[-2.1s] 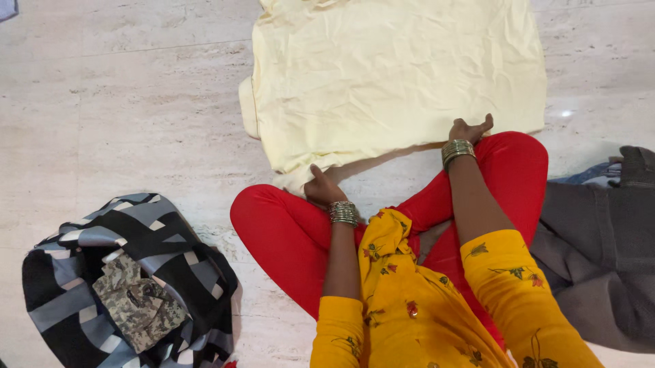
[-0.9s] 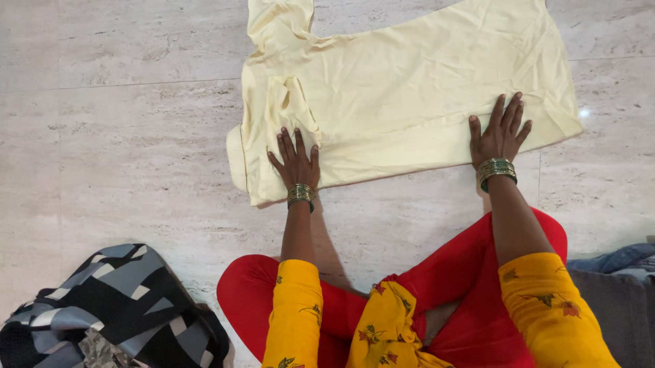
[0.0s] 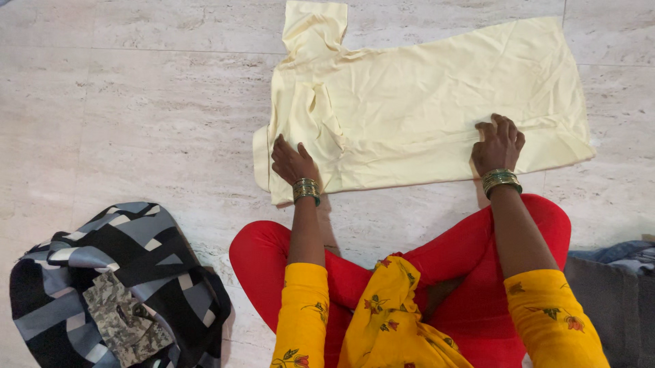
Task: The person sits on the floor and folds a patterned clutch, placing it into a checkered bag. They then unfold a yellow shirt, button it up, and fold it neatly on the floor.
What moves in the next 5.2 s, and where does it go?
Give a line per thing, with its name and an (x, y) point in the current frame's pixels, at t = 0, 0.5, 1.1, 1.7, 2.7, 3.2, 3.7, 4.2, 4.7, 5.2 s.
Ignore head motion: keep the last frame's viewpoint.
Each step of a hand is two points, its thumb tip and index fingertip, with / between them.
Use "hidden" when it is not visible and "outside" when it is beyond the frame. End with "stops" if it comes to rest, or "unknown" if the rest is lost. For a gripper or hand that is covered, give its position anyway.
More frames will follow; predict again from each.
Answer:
pale yellow shirt: (425, 112) (419, 111) (409, 119) (393, 125) (378, 133) (375, 135) (383, 133) (393, 137) stops
left hand: (302, 145)/(286, 137) (282, 140)/(279, 147) (284, 144)/(282, 147) (287, 121)/(281, 121) (269, 138)/(272, 151) (310, 157)/(297, 139) (312, 163)/(293, 145) (311, 170)/(294, 149) (351, 169)/(329, 147) (365, 177)/(344, 154)
right hand: (482, 142)/(481, 129) (478, 135)/(477, 131) (326, 128)/(328, 122) (331, 115)/(341, 94) (317, 162)/(320, 151) (321, 165)/(320, 155) (355, 165)/(367, 134) (449, 138)/(483, 118) (389, 161)/(412, 130) (420, 150)/(449, 125)

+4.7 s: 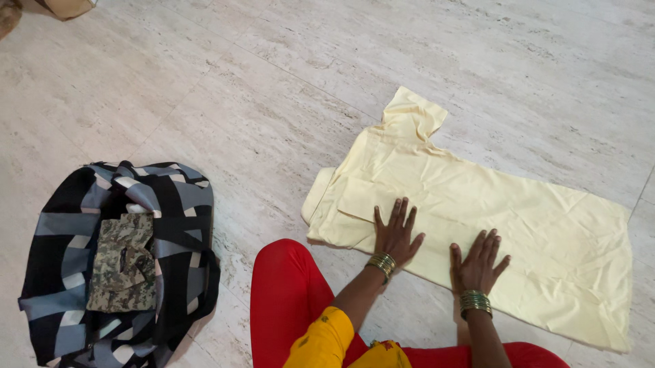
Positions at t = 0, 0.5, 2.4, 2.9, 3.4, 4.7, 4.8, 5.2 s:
pale yellow shirt: (469, 229) (471, 229) (469, 225) (468, 222) (468, 227) (467, 233) (469, 237) (469, 248)
left hand: (420, 233)/(411, 205) (428, 248)/(419, 219) (427, 250)/(418, 221) (426, 250)/(418, 221) (428, 250)/(420, 221) (427, 255)/(421, 226) (428, 257)/(422, 228) (425, 264)/(419, 235)
right hand: (457, 246)/(489, 232) (490, 252)/(524, 246) unknown

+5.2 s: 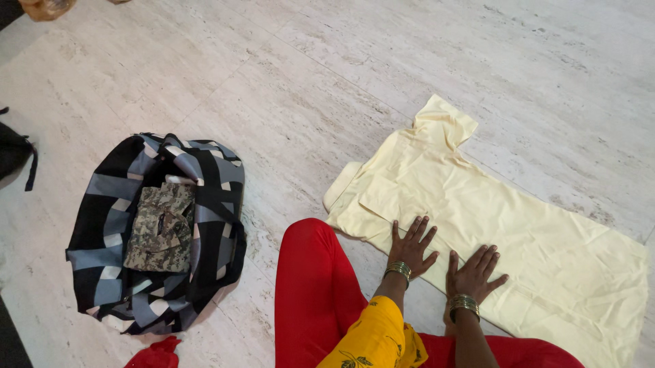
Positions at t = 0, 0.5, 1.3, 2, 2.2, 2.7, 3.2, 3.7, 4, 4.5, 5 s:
left hand: (437, 253)/(434, 226) (436, 253)/(433, 225) (432, 255)/(431, 225) (430, 247)/(436, 223) (430, 245)/(427, 222) (431, 248)/(430, 223) (432, 249)/(426, 223) (431, 246)/(425, 220) (433, 247)/(427, 221) (437, 249)/(430, 223) (457, 162)/(470, 154)
right hand: (454, 252)/(486, 246) (453, 251)/(486, 245) (457, 252)/(490, 246) (439, 255)/(471, 243) (440, 249)/(474, 239) (436, 249)/(467, 238) (443, 252)/(470, 241) (446, 244)/(481, 238) (442, 248)/(476, 242) (460, 251)/(480, 245) (595, 245)/(590, 229)

